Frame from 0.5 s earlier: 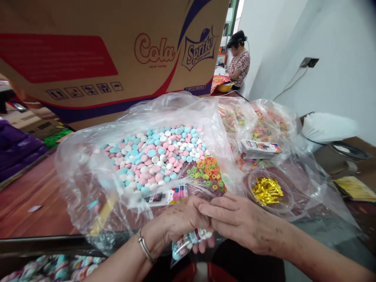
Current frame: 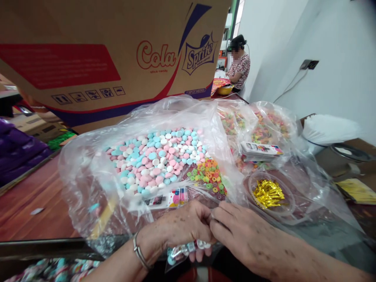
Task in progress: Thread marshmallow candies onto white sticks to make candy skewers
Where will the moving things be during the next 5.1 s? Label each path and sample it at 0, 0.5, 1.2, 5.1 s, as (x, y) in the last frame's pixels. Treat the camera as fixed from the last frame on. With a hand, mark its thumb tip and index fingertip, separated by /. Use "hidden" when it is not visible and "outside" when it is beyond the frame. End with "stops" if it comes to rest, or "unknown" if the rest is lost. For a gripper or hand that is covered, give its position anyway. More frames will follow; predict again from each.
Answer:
wrapped candy skewer: (187, 250) (184, 236) (179, 214) hidden
left hand: (213, 247)/(224, 252) (207, 210)/(215, 210) (164, 197)/(182, 219) (170, 202)/(177, 197)
right hand: (222, 236)/(212, 234) (220, 204)/(215, 211) (194, 203)/(191, 209) (266, 177)/(261, 173)

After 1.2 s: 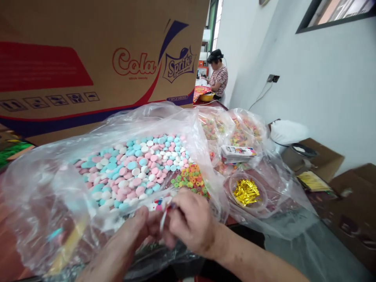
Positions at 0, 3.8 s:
left hand: (142, 210)/(163, 231) (153, 214)/(161, 208)
right hand: (175, 212)/(172, 219) (243, 178)/(239, 174)

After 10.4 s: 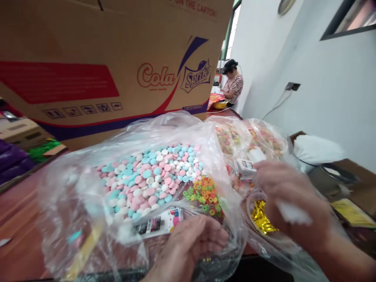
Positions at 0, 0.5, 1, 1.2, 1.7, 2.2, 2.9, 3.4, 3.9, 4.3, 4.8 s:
bundle of white sticks: hidden hidden hidden hidden hidden hidden (238, 204) (144, 223) stops
left hand: (207, 214)/(224, 233) (189, 205)/(195, 217) (186, 206)/(187, 213) (179, 205)/(181, 216) (177, 212)/(179, 224) (194, 227)/(200, 245) (165, 218)/(165, 238) (158, 224)/(157, 235) (158, 224)/(157, 241) (158, 225)/(157, 244) (158, 225)/(158, 247)

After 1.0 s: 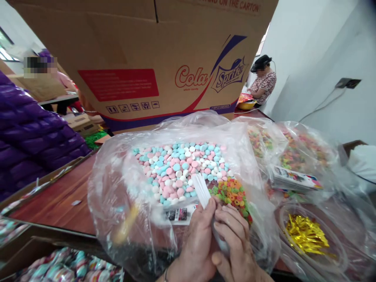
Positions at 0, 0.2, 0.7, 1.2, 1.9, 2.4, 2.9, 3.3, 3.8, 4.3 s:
bundle of white sticks: hidden hidden hidden hidden (279, 207) (175, 208) stops
left hand: (217, 200)/(217, 207) (211, 198)/(212, 208) (209, 204)/(209, 215) (224, 221)/(228, 240) (197, 207)/(196, 225) (188, 211)/(186, 221) (187, 212)/(186, 226) (187, 212)/(186, 229) (187, 213)/(186, 232) (188, 213)/(186, 233)
right hand: (220, 259)/(217, 225) (225, 265)/(220, 222) (215, 256)/(211, 219) (218, 208)/(220, 220) (208, 241)/(205, 213) (197, 183)/(198, 182) (202, 183)/(196, 181) (201, 185)/(197, 183) (207, 182)/(205, 182) (203, 185)/(202, 186)

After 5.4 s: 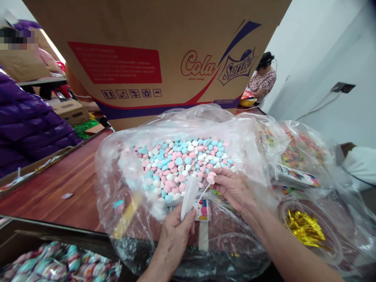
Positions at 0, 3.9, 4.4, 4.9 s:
bundle of white sticks: (189, 199) hidden (179, 199) (176, 199)
single white stick: (203, 193) hidden (190, 207) (190, 207)
pink marshmallow: (211, 178) hidden (191, 201) (190, 201)
green ring candy: hidden (209, 184) (194, 193) (192, 193)
right hand: (211, 178)/(212, 174) (213, 184)/(208, 181) (216, 180)/(209, 170) (205, 178)/(200, 179)

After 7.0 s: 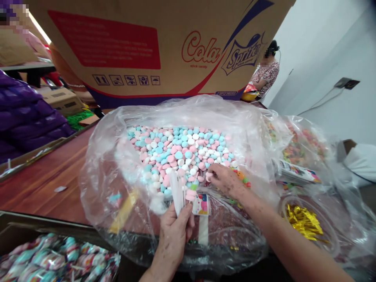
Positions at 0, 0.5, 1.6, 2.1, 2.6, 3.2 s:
bundle of white sticks: (177, 193) (180, 193) (189, 193) (186, 194) (189, 193) (190, 192)
single white stick: (190, 201) (192, 202) (203, 184) stops
pink marshmallow: (191, 195) (193, 195) (198, 196) stops
green ring candy: (194, 187) (196, 187) (201, 189) stops
left hand: (192, 202)/(189, 214) (193, 203)/(191, 215) (198, 203)/(196, 214) (197, 204)/(196, 210) (197, 204)/(197, 209) (197, 203)/(196, 213)
right hand: (211, 176)/(208, 177) (209, 180)/(205, 182) (208, 174)/(205, 171) (208, 177)/(203, 172) (207, 173)/(206, 172) (211, 170)/(211, 169)

